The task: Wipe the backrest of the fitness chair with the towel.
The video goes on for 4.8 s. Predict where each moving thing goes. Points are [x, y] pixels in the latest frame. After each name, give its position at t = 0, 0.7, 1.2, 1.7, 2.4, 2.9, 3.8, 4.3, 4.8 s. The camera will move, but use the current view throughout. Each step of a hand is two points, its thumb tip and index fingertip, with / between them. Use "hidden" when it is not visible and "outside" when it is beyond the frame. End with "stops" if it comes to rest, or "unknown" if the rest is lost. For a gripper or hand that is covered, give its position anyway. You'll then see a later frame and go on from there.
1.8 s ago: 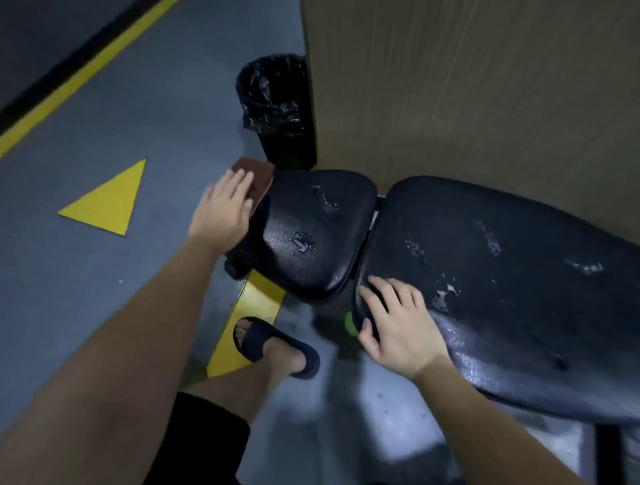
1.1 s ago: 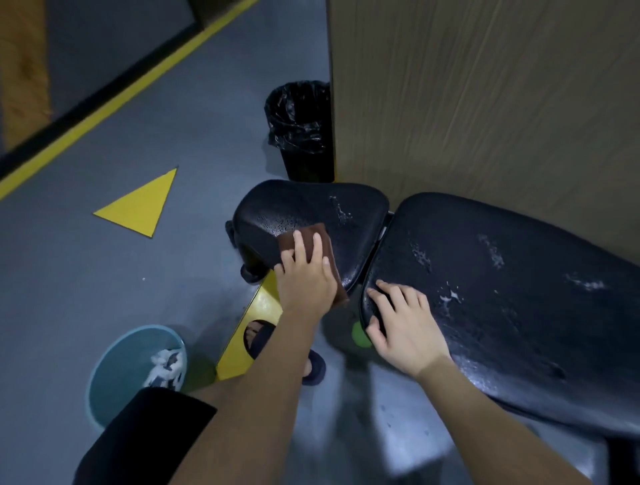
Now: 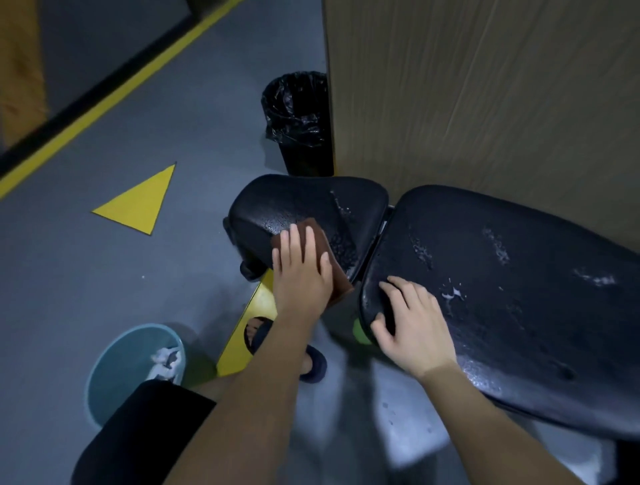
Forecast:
brown towel: [311, 260] [341, 205] [298, 251] [340, 192] [297, 247] [372, 197] [398, 222] [462, 264] [396, 259]
left hand: [320, 257]/[305, 234] [356, 198]/[356, 180] [311, 243]/[301, 219] [357, 181]/[354, 162] [308, 242]/[299, 217] [393, 185]/[380, 156] [417, 222]/[409, 197] [482, 282]/[488, 244] [411, 269]/[400, 233]
right hand: [384, 318]/[388, 290] [384, 320]/[389, 287] [385, 320]/[389, 290] [382, 321]/[386, 289] [446, 361]/[443, 323] [446, 358]/[444, 324] [520, 366]/[533, 332] [522, 371]/[531, 333] [562, 369]/[579, 337]

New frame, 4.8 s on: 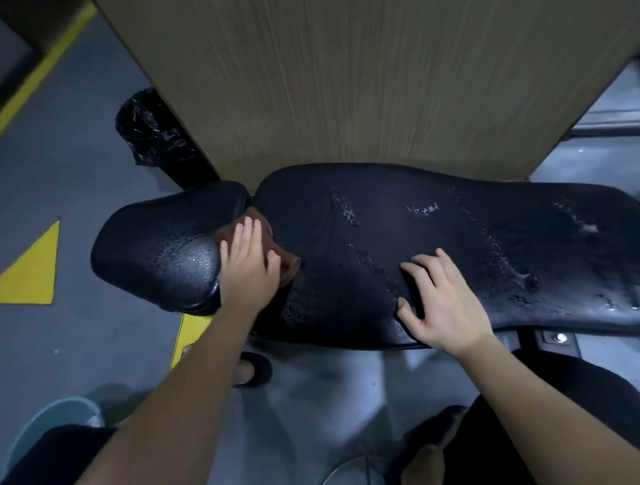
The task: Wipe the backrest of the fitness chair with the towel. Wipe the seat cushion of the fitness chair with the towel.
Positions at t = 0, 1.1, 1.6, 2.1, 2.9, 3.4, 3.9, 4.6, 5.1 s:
brown towel: [256, 250] [289, 269] [334, 184] [347, 282] [367, 207] [368, 300] [379, 248] [381, 257] [412, 292]
left hand: [269, 255]/[254, 224] [311, 273]/[289, 242] [355, 183]/[344, 159] [371, 287]/[348, 258] [388, 213]/[374, 188] [394, 311]/[376, 276] [410, 244]/[379, 216] [324, 270]/[303, 245] [316, 269]/[301, 248]
right hand: [406, 297]/[415, 264] [426, 292]/[426, 264] [429, 292]/[427, 264] [428, 293]/[431, 267] [433, 291]/[432, 264] [450, 286]/[448, 267] [464, 279]/[461, 252] [359, 264]/[363, 226] [393, 301]/[381, 261]

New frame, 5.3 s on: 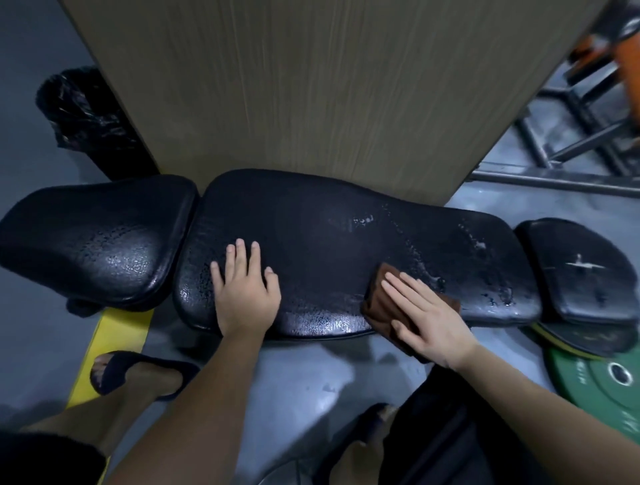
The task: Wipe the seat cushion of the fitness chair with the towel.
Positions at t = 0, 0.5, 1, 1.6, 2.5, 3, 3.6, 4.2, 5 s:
brown towel: [406, 308] [343, 229] [364, 269] [353, 217] [329, 267] [391, 211] [343, 303] [389, 244] [511, 306]
left hand: [263, 271]/[249, 248] [263, 272]/[249, 248] [263, 272]/[251, 247] [261, 272]/[250, 247] [258, 272]/[249, 247] [260, 270]/[249, 245] [259, 270]/[251, 249] [261, 267]/[249, 245] [345, 261]/[325, 237]
right hand: [394, 319]/[385, 282] [324, 222]/[328, 197] [350, 264]/[348, 238] [338, 204]/[351, 184] [311, 256]/[312, 229] [382, 196]/[385, 183] [325, 308]/[319, 277] [371, 234]/[380, 211] [506, 302]/[513, 282]

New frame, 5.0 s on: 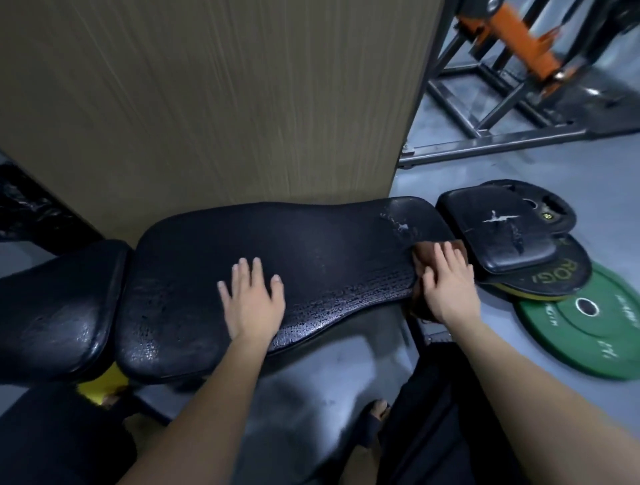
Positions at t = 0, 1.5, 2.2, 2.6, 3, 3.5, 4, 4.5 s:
brown towel: [438, 274] [411, 284] [404, 213] [404, 273] [392, 259] [387, 212] [437, 258] [369, 243]
left hand: [272, 277]/[251, 259] [321, 278]/[306, 255] [322, 279]/[306, 257] [320, 279]/[308, 260] [318, 280]/[306, 259] stops
right hand: [429, 272]/[437, 252] [395, 276]/[404, 251] [387, 199]/[395, 188] [385, 266]/[393, 241] [370, 254]/[379, 226] [368, 194]/[371, 184] [419, 251]/[429, 228] [353, 238]/[349, 215]

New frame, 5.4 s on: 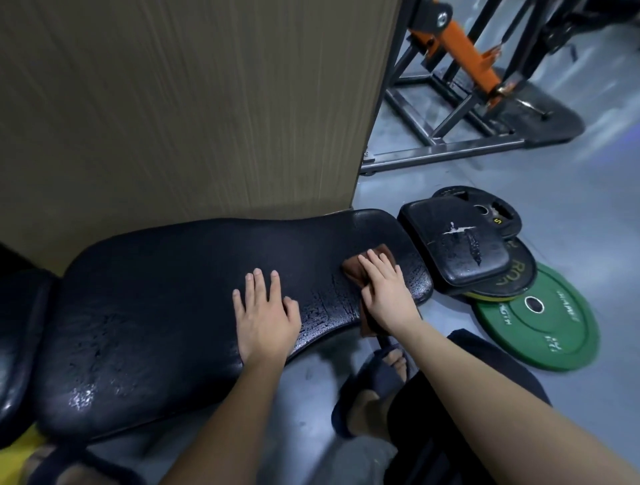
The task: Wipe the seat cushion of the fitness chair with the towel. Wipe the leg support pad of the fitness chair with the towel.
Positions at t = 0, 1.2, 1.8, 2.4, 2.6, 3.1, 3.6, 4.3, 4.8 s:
brown towel: [374, 284] [485, 260] [474, 265] [477, 229] [475, 224] [461, 263] [445, 211] [469, 253] [437, 214]
left hand: [285, 301]/[269, 277] [385, 294]/[361, 264] [411, 318]/[367, 254] [400, 313]/[366, 259] [400, 312]/[369, 258] [405, 312]/[374, 256] [397, 311]/[372, 261] [403, 311]/[375, 261] [396, 312]/[373, 262]
right hand: [368, 288]/[362, 259] [486, 252]/[494, 238] [455, 265]/[478, 249] [468, 215]/[484, 203] [466, 210]/[481, 199] [447, 257]/[463, 237] [432, 196]/[439, 193] [463, 252]/[462, 231] [425, 201]/[427, 190]

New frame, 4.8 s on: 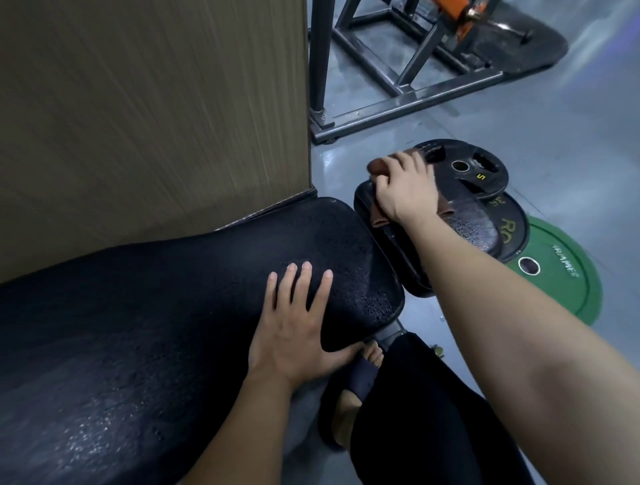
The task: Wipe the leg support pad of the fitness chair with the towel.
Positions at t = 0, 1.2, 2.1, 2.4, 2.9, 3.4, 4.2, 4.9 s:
brown towel: [403, 191] [434, 239] [375, 190] [406, 179] [402, 179] [468, 197] [445, 186] [485, 263]
left hand: [358, 342]/[323, 275] [363, 345]/[325, 274] [333, 279]/[305, 245] [333, 277]/[305, 243] [333, 276]/[306, 243] [334, 273]/[304, 243] [336, 273]/[305, 239] [342, 278]/[305, 242]
right hand: [385, 178]/[387, 161] [423, 239]/[418, 215] [334, 176]/[363, 188] [356, 178]/[385, 178] [372, 161]/[393, 168] [433, 183]/[476, 189] [408, 154]/[432, 158] [445, 233]/[502, 266]

